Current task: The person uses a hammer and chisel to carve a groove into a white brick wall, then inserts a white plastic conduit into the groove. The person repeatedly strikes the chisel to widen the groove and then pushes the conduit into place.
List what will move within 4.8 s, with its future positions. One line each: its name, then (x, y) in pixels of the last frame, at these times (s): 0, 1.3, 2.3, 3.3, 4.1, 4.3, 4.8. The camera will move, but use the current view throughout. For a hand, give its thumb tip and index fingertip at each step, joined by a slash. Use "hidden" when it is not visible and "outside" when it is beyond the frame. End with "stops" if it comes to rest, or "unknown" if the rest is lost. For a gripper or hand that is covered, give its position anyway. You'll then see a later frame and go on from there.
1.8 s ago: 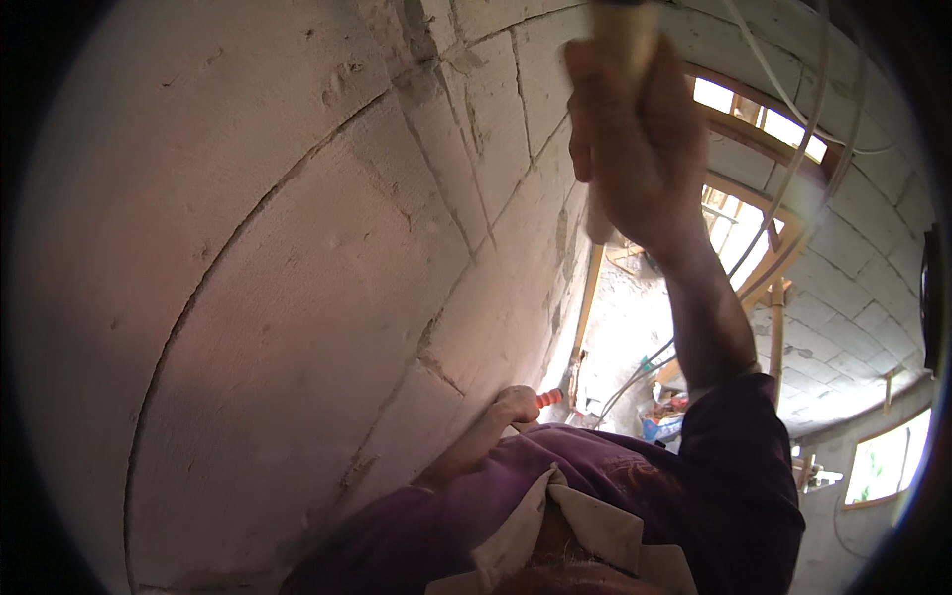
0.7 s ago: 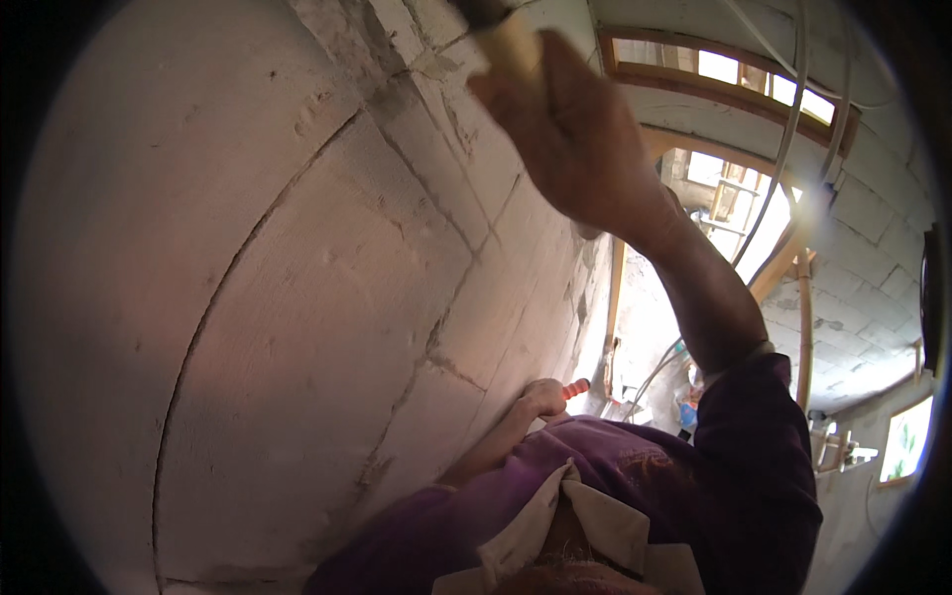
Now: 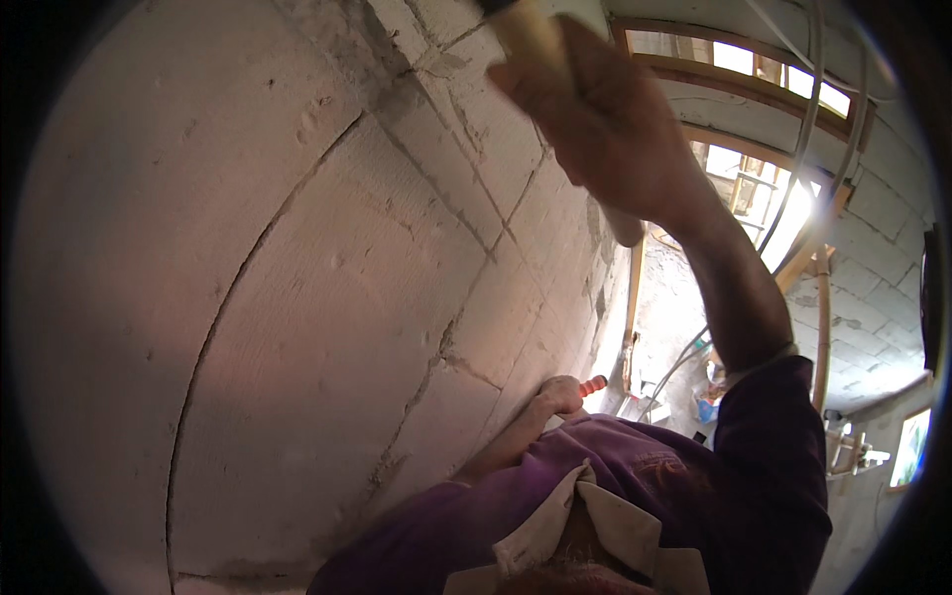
claw hammer with pale handle: (524, 30) (499, 99) (505, 125) (574, 62) (509, 131) (495, 50) (521, 81)
left hand: (582, 411)/(588, 385) (577, 407)/(576, 395) (576, 406)/(573, 406) (590, 411)/(587, 384) (580, 402)/(575, 399) stops
right hand: (489, 107)/(515, 103) (500, 155)/(537, 139) (502, 177)/(535, 161) (504, 141)/(525, 126) (502, 154)/(533, 132) (490, 133)/(517, 99) (492, 136)/(526, 119)

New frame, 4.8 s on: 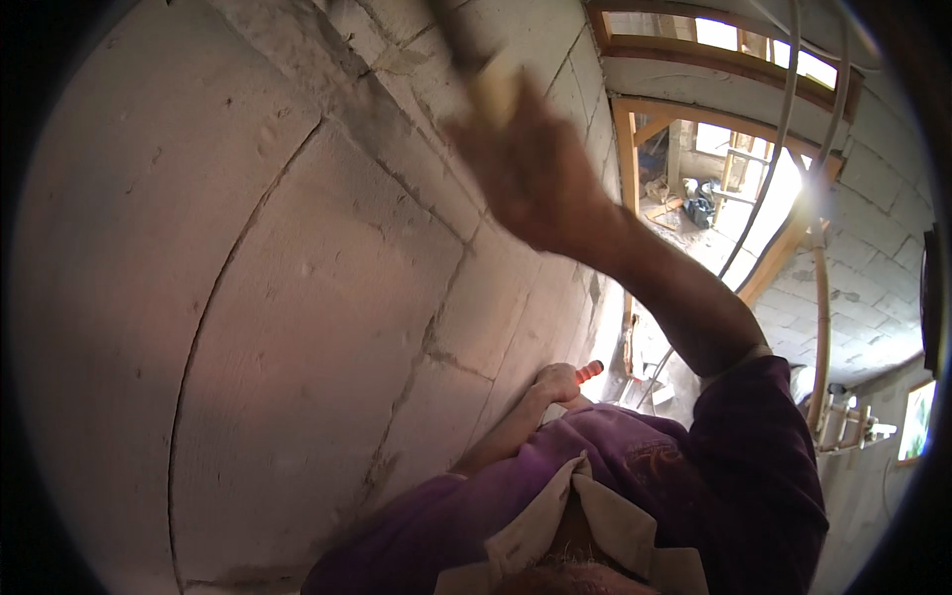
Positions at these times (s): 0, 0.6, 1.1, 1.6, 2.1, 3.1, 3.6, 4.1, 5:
claw hammer with pale handle: (482, 71) (460, 79) (435, 38) (359, 50) (452, 114) (462, 145) (483, 116) (493, 54) (551, 7)
right hand: (455, 131)/(492, 110) (451, 154)/(483, 139) (410, 132)/(445, 120) (375, 120)/(408, 109) (448, 174)/(479, 169) (439, 198)/(476, 181) (482, 157)/(516, 159) (489, 113)/(513, 108) (485, 127)/(525, 99)

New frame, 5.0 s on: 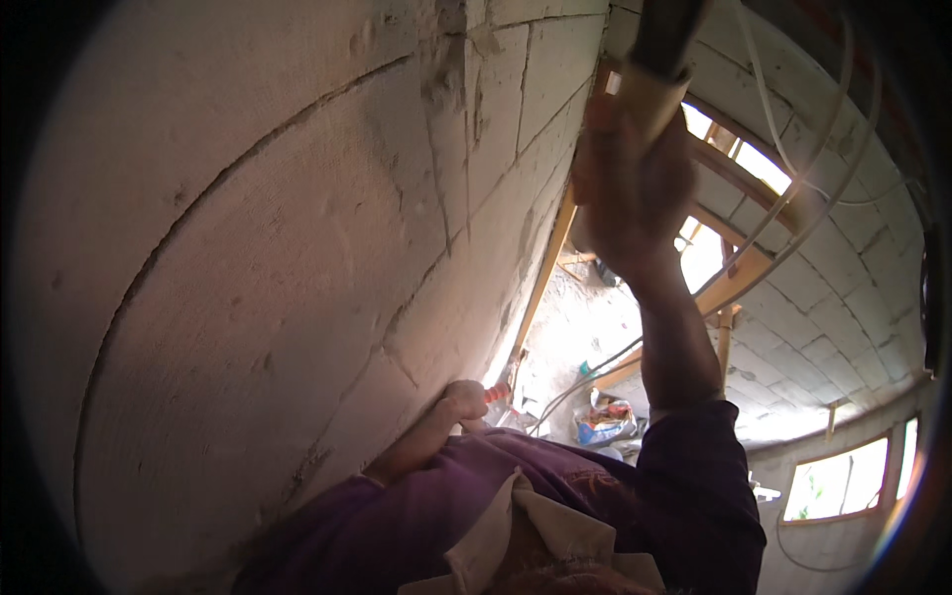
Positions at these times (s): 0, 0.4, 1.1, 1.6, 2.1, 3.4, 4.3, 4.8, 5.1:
claw hammer with pale handle: (654, 77) (627, 99) (656, 64) (574, 81) (524, 112) (728, 160) (557, 146) (521, 154) (679, 103)
left hand: (479, 405)/(473, 403) (481, 408)/(477, 405) (482, 410)/(474, 405) (479, 411)/(475, 404) (492, 427)/(476, 406) (490, 422)/(477, 403) (487, 426)/(485, 392) (485, 415)/(477, 397) (473, 408)/(472, 404)
right hand: (557, 140)/(579, 131) (541, 148)/(561, 147) (568, 126)/(582, 120) (546, 137)/(554, 140) (526, 177)/(547, 164) (748, 52)/(707, 57) (535, 154)/(552, 153) (504, 172)/(523, 186) (616, 108)/(602, 82)

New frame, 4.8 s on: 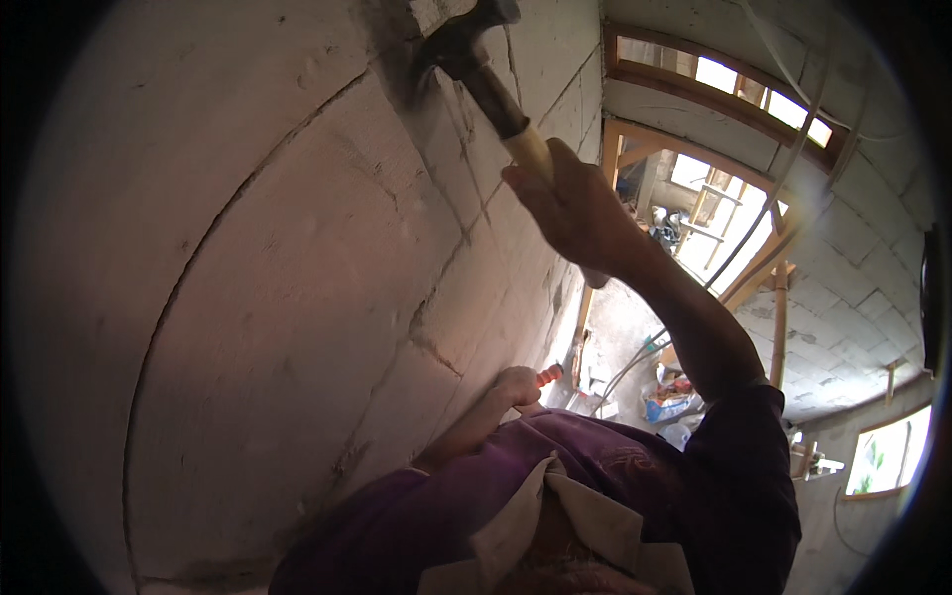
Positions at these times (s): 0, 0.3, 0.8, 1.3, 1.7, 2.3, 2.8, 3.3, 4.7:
claw hammer with pale handle: (518, 134) (641, 46) (544, 112) (515, 121) (514, 124) (588, 45) (649, 75) (544, 103) (529, 148)
left hand: (543, 399)/(536, 381) (531, 392)/(531, 388) (541, 403)/(542, 379) (532, 389)/(530, 386) (544, 406)/(542, 378) (533, 391)/(530, 388) (538, 391)/(533, 391) (553, 380)/(529, 393) (537, 396)/(531, 394)
right hand: (502, 155)/(530, 165) (566, 68)/(564, 45) (508, 130)/(535, 110) (524, 159)/(544, 164) (511, 182)/(547, 170) (567, 126)/(585, 104) (567, 141)/(583, 107) (513, 164)/(528, 147) (528, 200)/(551, 185)

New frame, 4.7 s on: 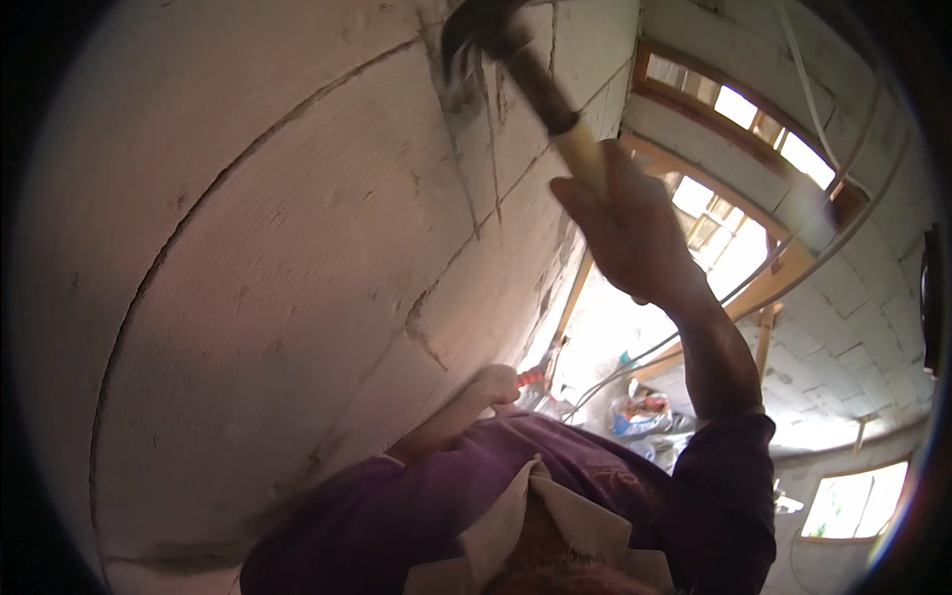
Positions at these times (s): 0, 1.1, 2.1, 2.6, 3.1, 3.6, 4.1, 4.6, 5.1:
claw hammer with pale handle: (567, 131) (561, 158) (551, 148) (649, 114) (557, 133) (604, 143) (590, 171) (627, 118) (704, 138)
right hand: (557, 184)/(582, 175) (556, 192)/(589, 178) (581, 240)/(582, 201) (627, 172)/(638, 160) (554, 175)/(568, 180) (610, 194)/(622, 194) (578, 223)/(601, 218) (602, 184)/(610, 177) (609, 166)/(612, 163)

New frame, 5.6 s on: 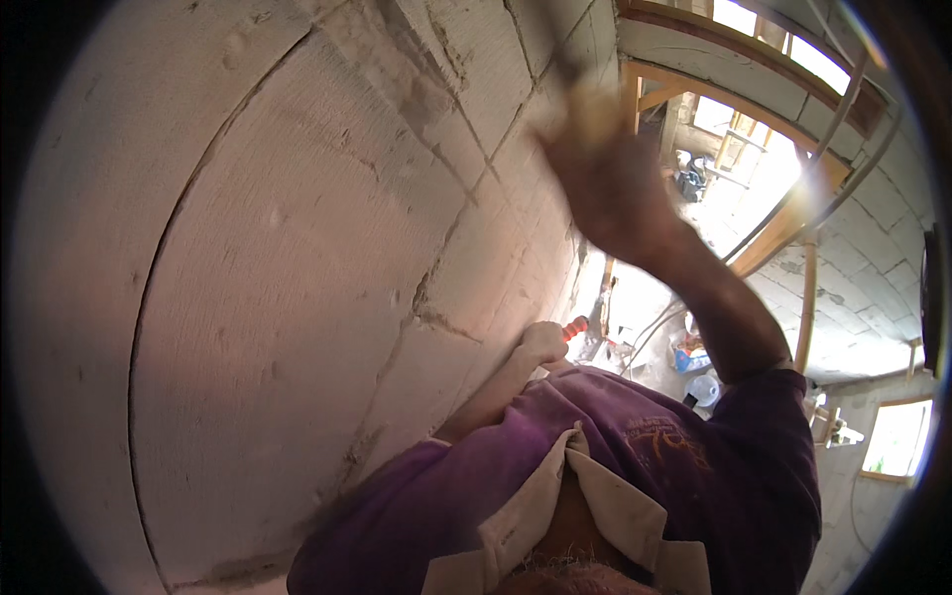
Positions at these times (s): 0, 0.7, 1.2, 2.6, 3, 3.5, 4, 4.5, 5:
claw hammer with pale handle: (577, 86) (566, 53) (708, 33) (535, 124) (576, 104) (546, 157) (530, 163) (584, 122) (644, 39)
left hand: (560, 346)/(556, 347) (559, 347)/(557, 345) (562, 347)/(558, 341) (561, 345)/(557, 345) (571, 349)/(565, 332) (577, 358)/(564, 342) (560, 352)/(557, 348) (566, 353)/(566, 340) (563, 345)/(561, 343)
right hand: (513, 151)/(549, 131) (562, 141)/(591, 96) (591, 100)/(597, 81) (520, 169)/(563, 149) (536, 155)/(569, 128) (539, 186)/(570, 161) (526, 192)/(534, 200) (584, 149)/(595, 165) (607, 113)/(608, 124)

